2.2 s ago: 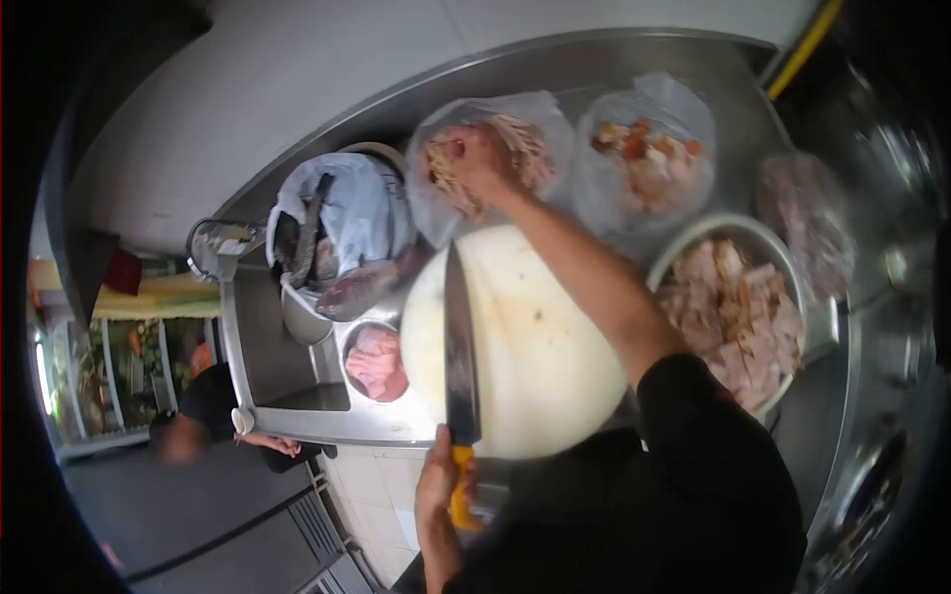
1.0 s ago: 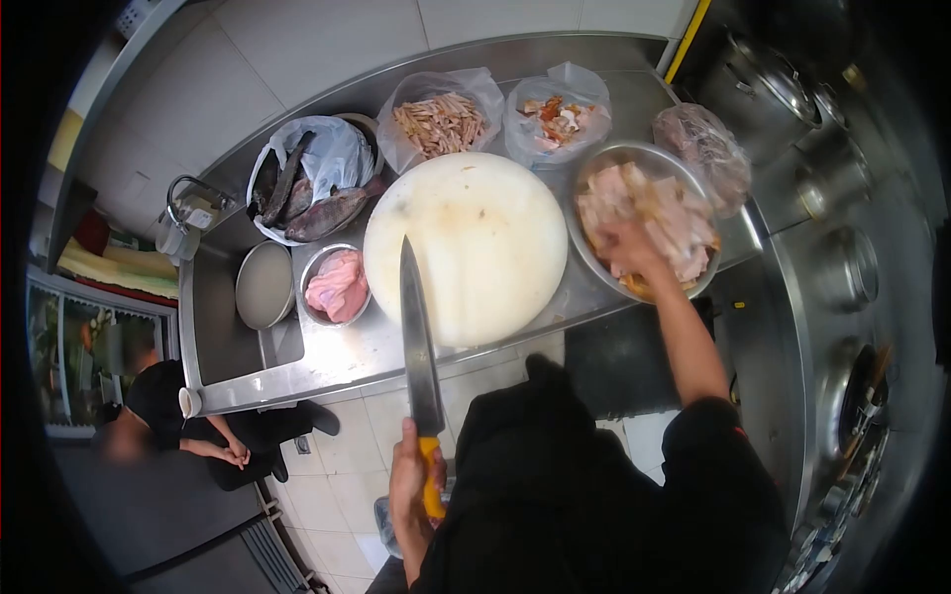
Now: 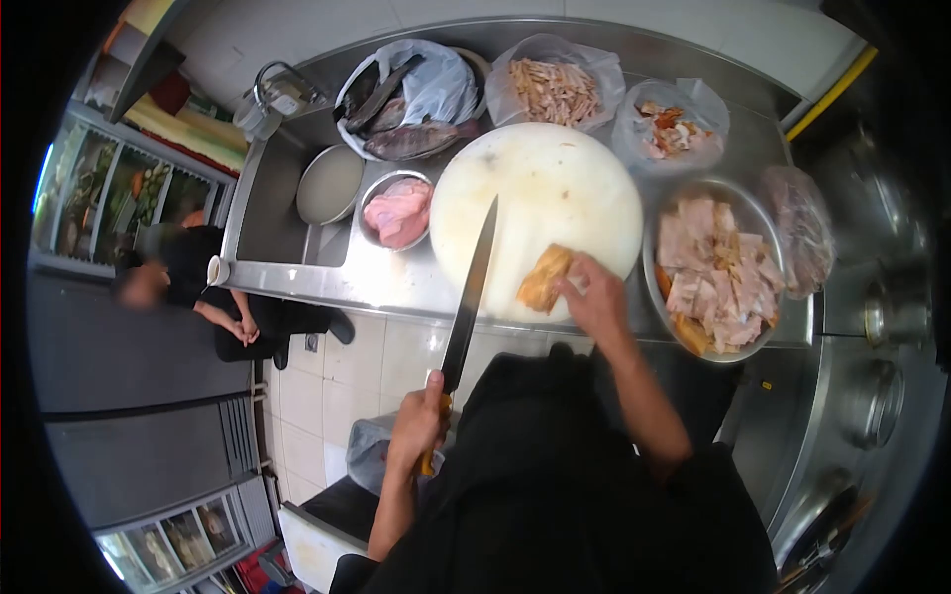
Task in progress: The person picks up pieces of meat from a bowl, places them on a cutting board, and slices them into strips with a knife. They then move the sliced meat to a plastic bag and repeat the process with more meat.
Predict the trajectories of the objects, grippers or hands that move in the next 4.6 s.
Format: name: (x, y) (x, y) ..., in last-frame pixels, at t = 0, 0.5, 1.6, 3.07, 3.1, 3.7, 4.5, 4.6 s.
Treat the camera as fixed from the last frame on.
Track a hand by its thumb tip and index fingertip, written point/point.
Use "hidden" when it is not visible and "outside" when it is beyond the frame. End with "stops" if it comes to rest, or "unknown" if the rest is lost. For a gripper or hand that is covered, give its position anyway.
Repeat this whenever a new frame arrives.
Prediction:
long knife with yellow handle: (461, 336) (478, 365) (503, 322) (507, 339) (505, 345) (520, 322) (524, 327) (515, 350)
golden-brown piece of pork: (547, 278) (536, 289) (531, 290) (532, 285) stops
left hand: (433, 368)/(443, 420) (451, 404)/(450, 436) (482, 371)/(468, 398) (479, 388)/(472, 419) (477, 397)/(471, 427) (489, 373)/(482, 410) (494, 380)/(485, 417) (485, 407)/(476, 439)
right hand: (560, 287)/(571, 259) (536, 303)/(537, 277) (538, 300)/(537, 277) (549, 295)/(548, 273) (549, 294)/(548, 272) (551, 293)/(551, 271) (558, 288)/(556, 267) (558, 287)/(556, 266)

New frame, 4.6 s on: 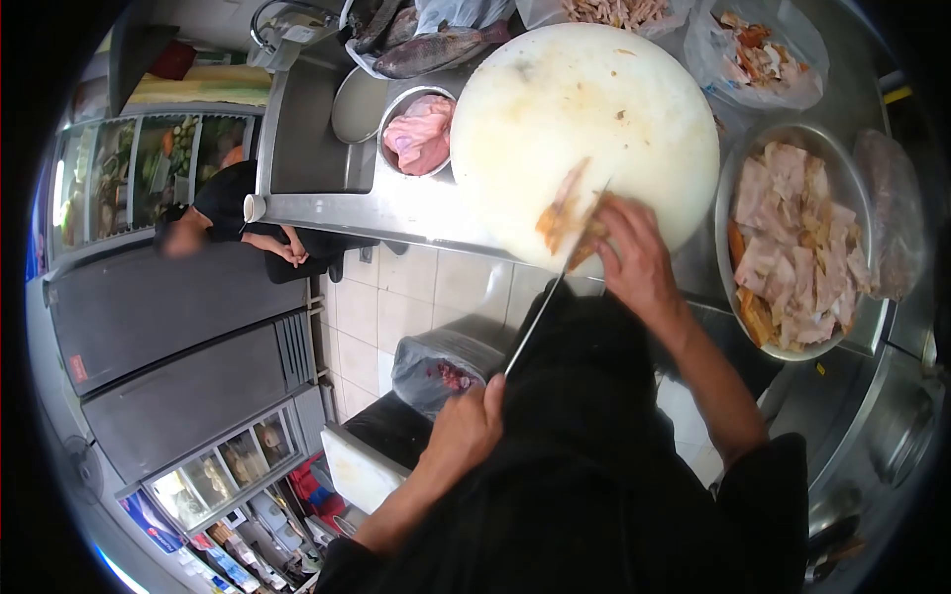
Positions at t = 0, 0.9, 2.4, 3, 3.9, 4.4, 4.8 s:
long knife with yellow handle: (542, 309) (553, 298) (578, 256) (563, 289) (579, 246) (470, 250) (462, 270)
golden-brown piece of pork: (572, 226) (569, 219) (574, 215) (576, 214) (575, 211) (573, 210) (581, 208)
left hand: (497, 378)/(488, 405) (525, 365)/(506, 383) (548, 318)/(527, 341) (527, 355)/(507, 376) (535, 295)/(521, 337) (437, 291)/(444, 328) (433, 304)/(450, 349)
right hand: (601, 239)/(600, 213) (604, 237)/(606, 211) (621, 226)/(619, 216) (626, 228)/(620, 219) (628, 220)/(622, 212) (600, 170)/(580, 148) (556, 154)/(572, 151)

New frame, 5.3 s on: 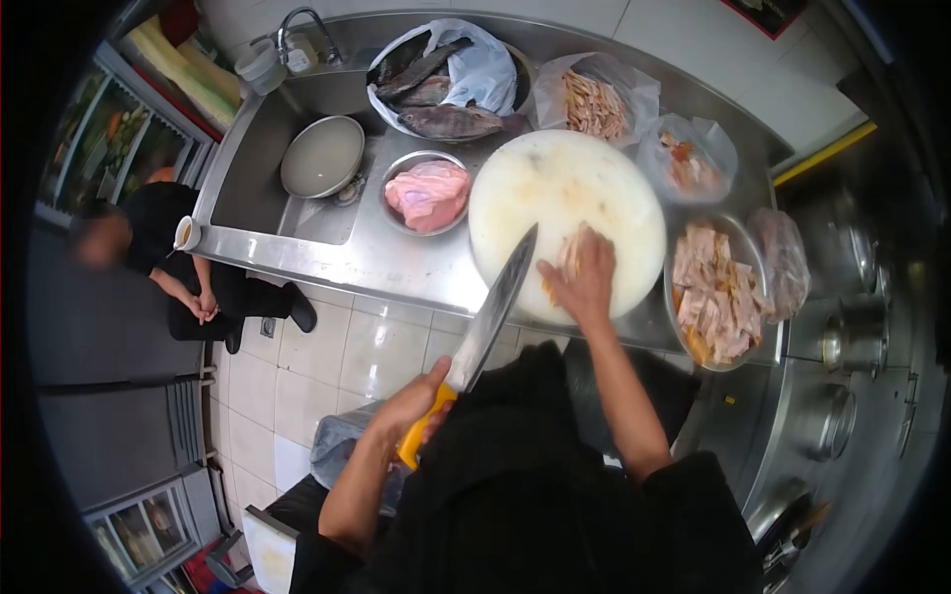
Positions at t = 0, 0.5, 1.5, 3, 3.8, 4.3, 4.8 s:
long knife with yellow handle: (471, 353) (524, 308) (534, 218) (548, 328) (562, 333) (512, 358) (526, 354)
golden-brown piece of pork: (571, 264) (567, 233) (570, 108) hidden hidden hidden hidden
pale rectangular pork slab with tan skin: hidden hidden hidden hidden (732, 236) (596, 268) (578, 283)
left hand: (448, 354)/(445, 407) (499, 307)/(491, 358) (514, 232)/(528, 281) (520, 352)/(522, 405) (543, 359)/(544, 408) (495, 390)/(501, 439) (511, 389)/(493, 422)
right hand: (544, 262)/(588, 231) (564, 222)/(566, 205) (576, 69)/(577, 67) (734, 273)/(729, 268) (742, 233)/(738, 228) (604, 292)/(607, 257) (570, 294)/(578, 267)

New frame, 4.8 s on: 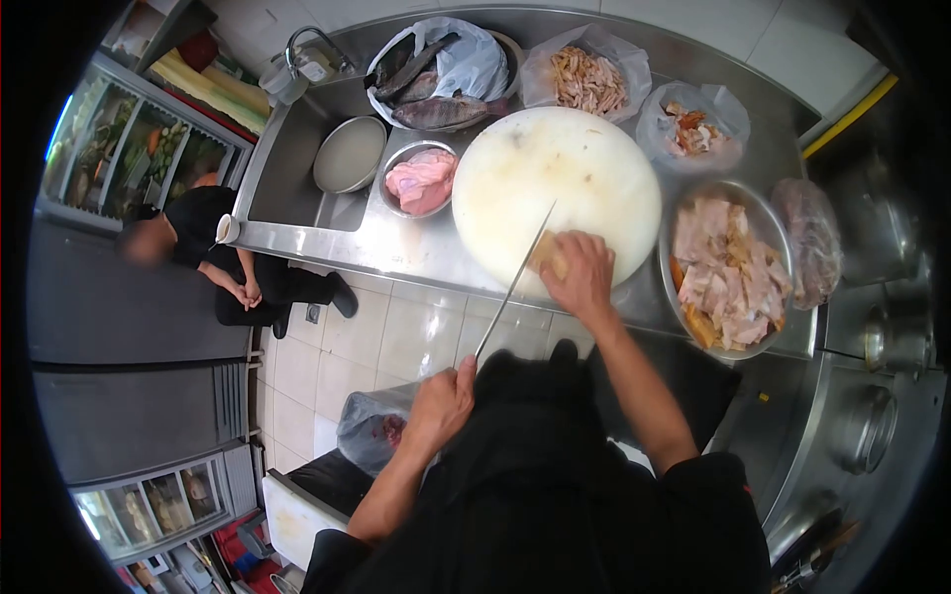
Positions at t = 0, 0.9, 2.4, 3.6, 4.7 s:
long knife with yellow handle: (492, 324) (515, 270) (514, 300) (536, 265) (528, 305)
left hand: (469, 356)/(460, 390) (488, 302)/(469, 339) (490, 328)/(472, 361) (514, 296)/(492, 337) (508, 357)/(490, 363)
right hand: (547, 267)/(556, 239) (549, 265)/(555, 236) (556, 264)/(562, 244) (563, 263)/(567, 245) (570, 266)/(570, 248)

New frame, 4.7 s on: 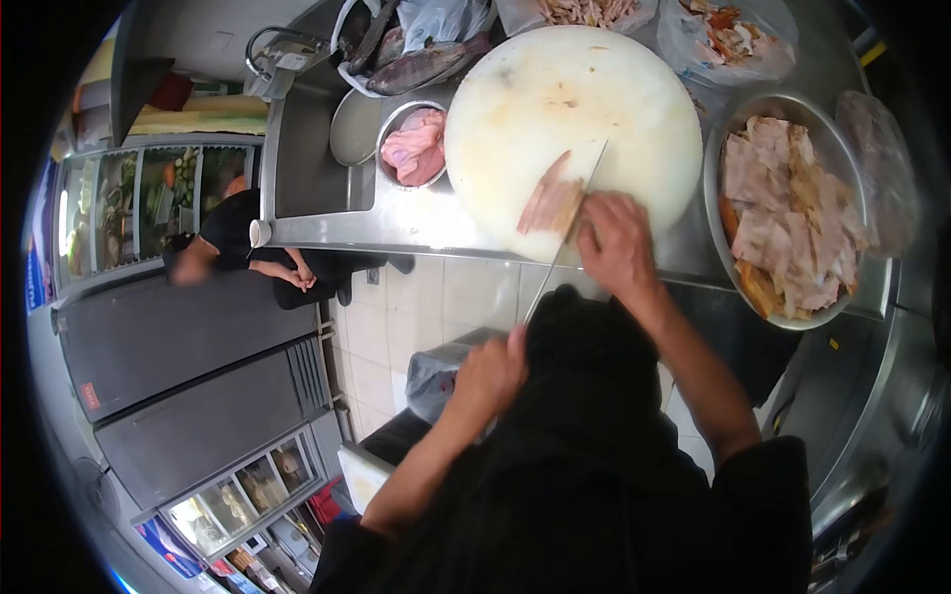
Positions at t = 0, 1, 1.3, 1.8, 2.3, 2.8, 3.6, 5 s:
long knife with yellow handle: (547, 276) (553, 278) (547, 303) (551, 297) (566, 246) (576, 237) (584, 236) (576, 257)
left hand: (526, 342)/(511, 344) (520, 333)/(508, 369) (518, 368)/(501, 383) (512, 366)/(502, 392) (529, 303)/(517, 343) (549, 296)/(530, 332) (548, 293)/(537, 335) (549, 307)/(535, 344)
right hand: (589, 226)/(586, 205) (600, 231)/(598, 211) (600, 228)/(598, 208) (606, 230)/(602, 210) (610, 228)/(607, 216) (611, 231)/(607, 218) stops

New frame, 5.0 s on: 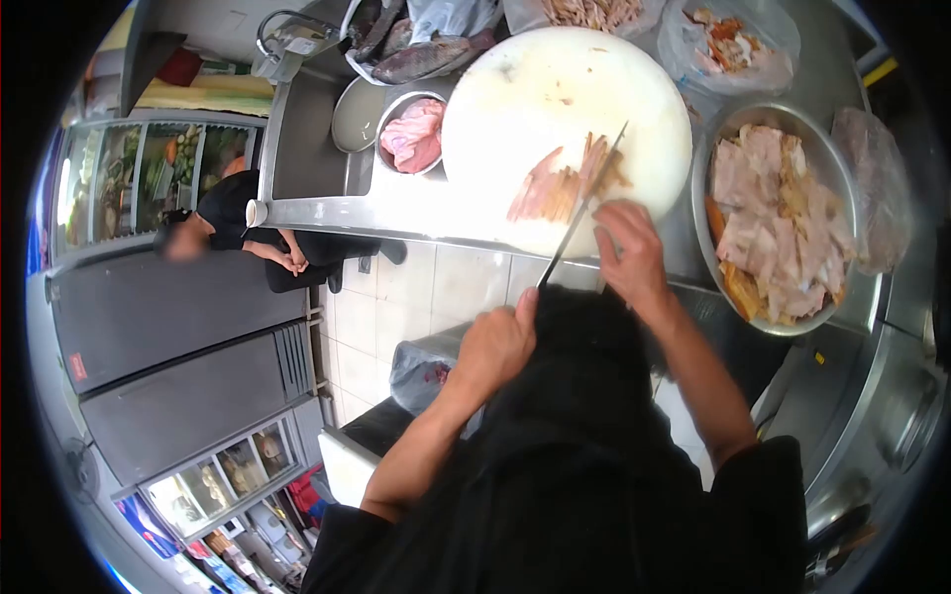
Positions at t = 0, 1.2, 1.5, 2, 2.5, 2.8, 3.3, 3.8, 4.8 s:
long knife with yellow handle: (562, 248) (544, 290) (557, 236) (459, 267) (434, 285) (433, 280) (443, 256) (440, 276) (454, 263)
left hand: (531, 294)/(517, 331) (510, 347)/(497, 373) (520, 276)/(513, 323) (431, 305)/(452, 346) (413, 306)/(430, 352) (409, 303)/(427, 343) (413, 296)/(423, 335) (409, 307)/(414, 349) (428, 298)/(436, 339)
right hand: (603, 227)/(601, 211) (599, 222)/(597, 211) (584, 230)/(593, 207) (543, 192)/(528, 167) (570, 163)/(563, 153) (503, 192)/(494, 186) (491, 175)/(487, 171) (496, 173)/(490, 171) (550, 148)/(545, 139)

